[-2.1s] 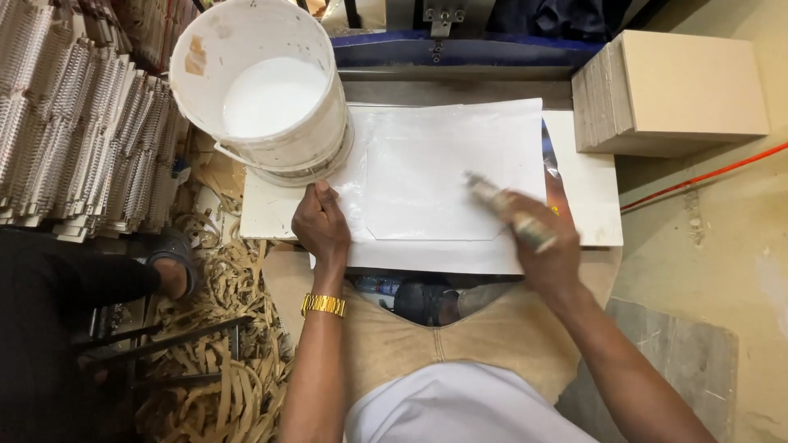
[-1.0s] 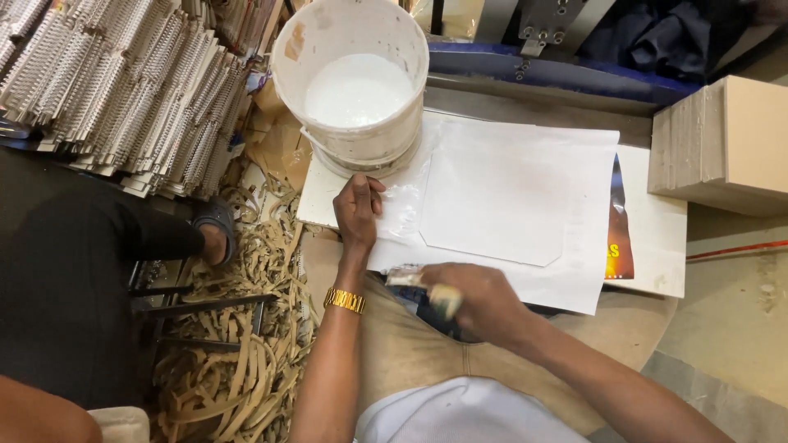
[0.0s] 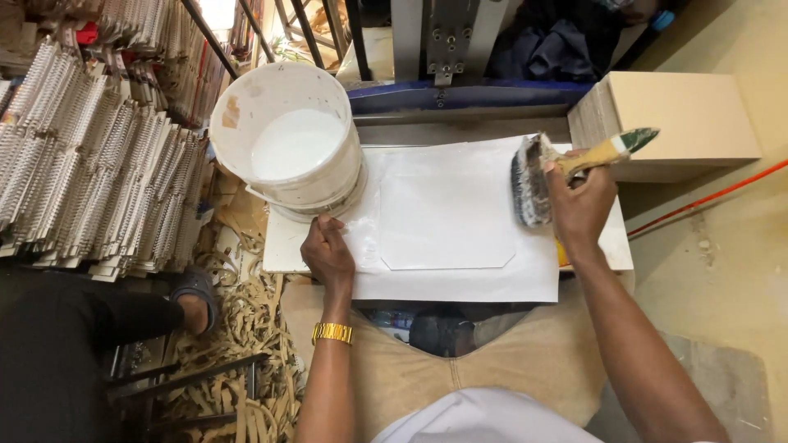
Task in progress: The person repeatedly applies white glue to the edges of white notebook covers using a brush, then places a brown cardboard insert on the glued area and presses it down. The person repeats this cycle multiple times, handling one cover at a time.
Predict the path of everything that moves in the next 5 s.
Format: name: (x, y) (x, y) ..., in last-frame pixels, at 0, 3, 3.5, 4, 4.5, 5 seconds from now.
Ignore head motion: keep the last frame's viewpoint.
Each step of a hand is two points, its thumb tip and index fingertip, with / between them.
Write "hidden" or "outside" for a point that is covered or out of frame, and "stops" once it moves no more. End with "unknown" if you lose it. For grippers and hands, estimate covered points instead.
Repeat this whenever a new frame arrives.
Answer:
glue brush with green-tipped wooden handle: (563, 169) (448, 120) stops
brown cardboard insert: hidden (478, 247) (476, 259) (484, 219) (451, 218) (448, 217)
left hand: (320, 218)/(342, 230) (444, 263)/(435, 240) (410, 265)/(418, 258) (385, 240)/(377, 216) (383, 243)/(384, 216) (384, 242)/(386, 215)
right hand: (542, 168)/(564, 162) (555, 256)/(560, 237) (547, 276)/(552, 247) (547, 242)/(557, 224) (509, 234)/(515, 214) (505, 230)/(510, 215)

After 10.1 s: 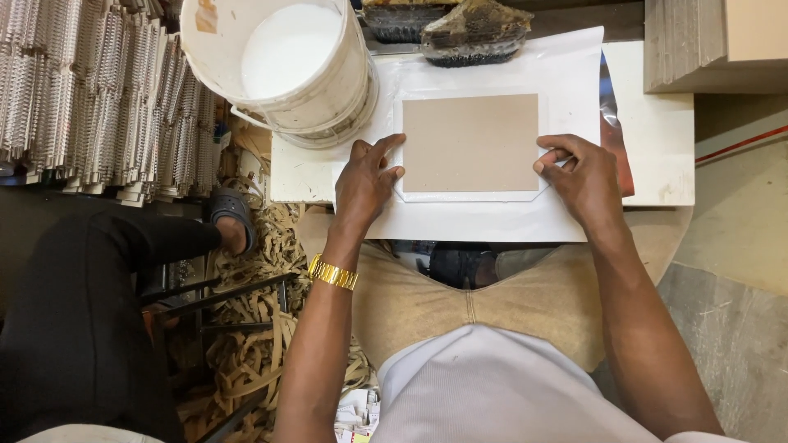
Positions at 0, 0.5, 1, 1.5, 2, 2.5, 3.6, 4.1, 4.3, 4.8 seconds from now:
glue brush with green-tipped wooden handle: (477, 20) (477, 20) (630, 87) (599, 115) (551, 54) (391, 86) (614, 143) (530, 235) (440, 236) (479, 36)
left hand: (401, 170)/(402, 139) (491, 175)/(481, 147) (483, 171)/(494, 141) (477, 183)/(505, 147) (478, 185)/(503, 147) (480, 176)/(494, 161) (481, 180)/(502, 150) (397, 139)/(407, 125) (344, 130)/(359, 130) (326, 146)/(354, 151)
right hand: (541, 168)/(540, 144) (498, 57)/(525, 9) (613, 92)/(657, 55) (577, 124)/(613, 114) (539, 68)/(560, 48) (409, 95)/(395, 81) (602, 142)/(633, 131) (513, 243)/(515, 229) (432, 233)/(422, 228) (467, 56)/(468, 25)

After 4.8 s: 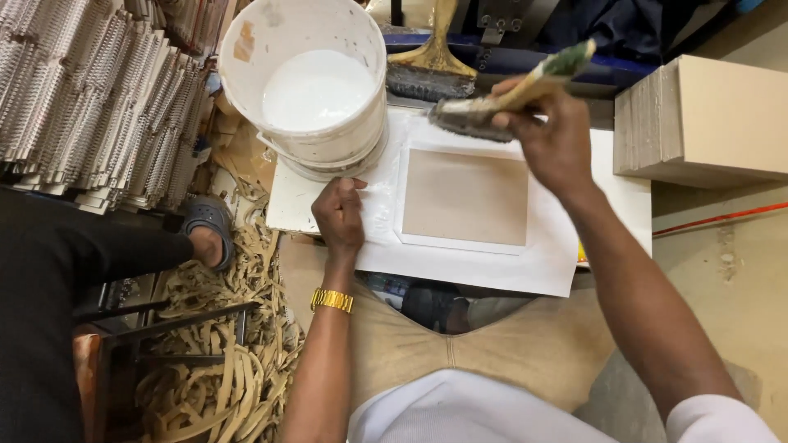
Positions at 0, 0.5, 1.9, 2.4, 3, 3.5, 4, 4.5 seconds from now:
glue brush with green-tipped wooden handle: (502, 106) (492, 83) stops
white notebook cover with dark printed front: (465, 198) (465, 198) (468, 194) (468, 197) (467, 194) (465, 194) (468, 189) (565, 138)
left hand: (343, 180)/(366, 188) (350, 178)/(368, 194) (374, 214)/(382, 201) (379, 215)/(384, 202) (377, 217)/(384, 204) (376, 218)/(384, 205) (466, 276)/(469, 259) (465, 265)/(464, 249)
right hand: (490, 120)/(495, 95) (490, 165)/(502, 135) (398, 239)/(416, 212) (418, 253)/(423, 219) (462, 252)/(462, 227) (464, 245)/(463, 237) (469, 239)/(471, 234) (618, 162)/(622, 160)

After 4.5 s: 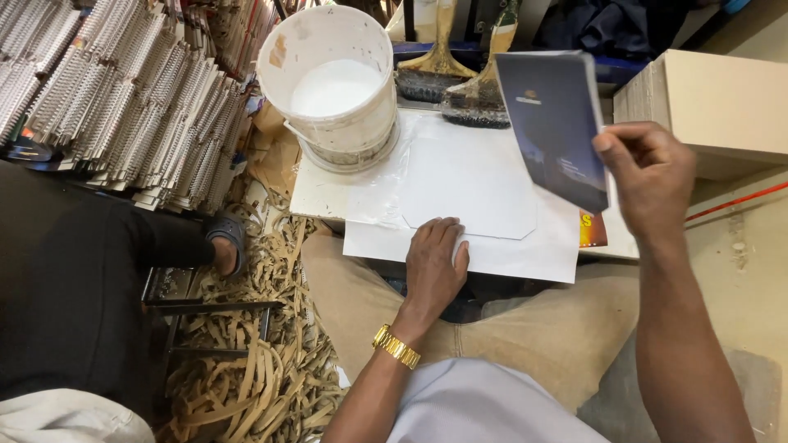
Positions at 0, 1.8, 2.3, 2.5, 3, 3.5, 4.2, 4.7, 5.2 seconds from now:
glue brush with green-tipped wooden handle: (485, 84) (485, 84) (485, 84) (485, 84) (477, 104) (472, 22) (336, 59) (302, 73) (489, 110)
white notebook cover with dark printed front: (555, 128) outside hidden hidden hidden hidden hidden hidden hidden
left hand: (464, 242)/(463, 227) outside (167, 159)/(163, 152) (305, 176)/(291, 164) (320, 171)/(324, 164) stops

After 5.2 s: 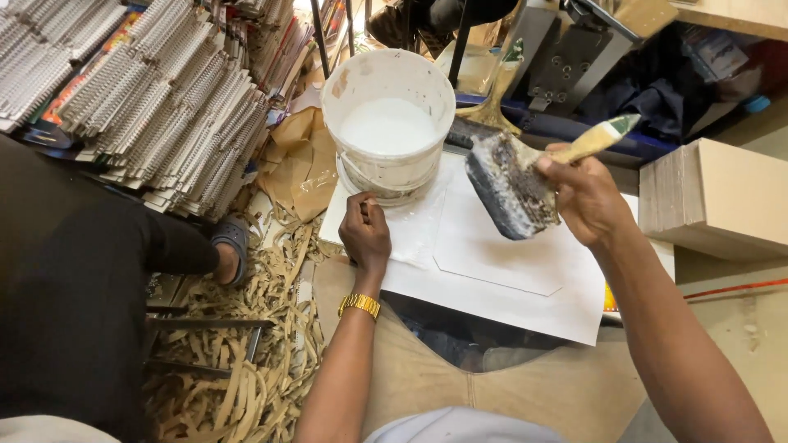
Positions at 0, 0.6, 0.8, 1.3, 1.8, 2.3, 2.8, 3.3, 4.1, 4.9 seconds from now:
glue brush with green-tipped wooden handle: (542, 170) (490, 187) (510, 163) (593, 235) (520, 305) (476, 310) (472, 291) (475, 263) (576, 201) (569, 267)
right hand: (540, 159)/(545, 148) (481, 189)/(489, 171) (499, 165)/(512, 154) (591, 231)/(612, 230) (516, 301)/(512, 294) (465, 304)/(462, 286) (468, 289)/(461, 275) (470, 275)/(469, 260) (561, 195)/(575, 193) (571, 275)/(574, 266)

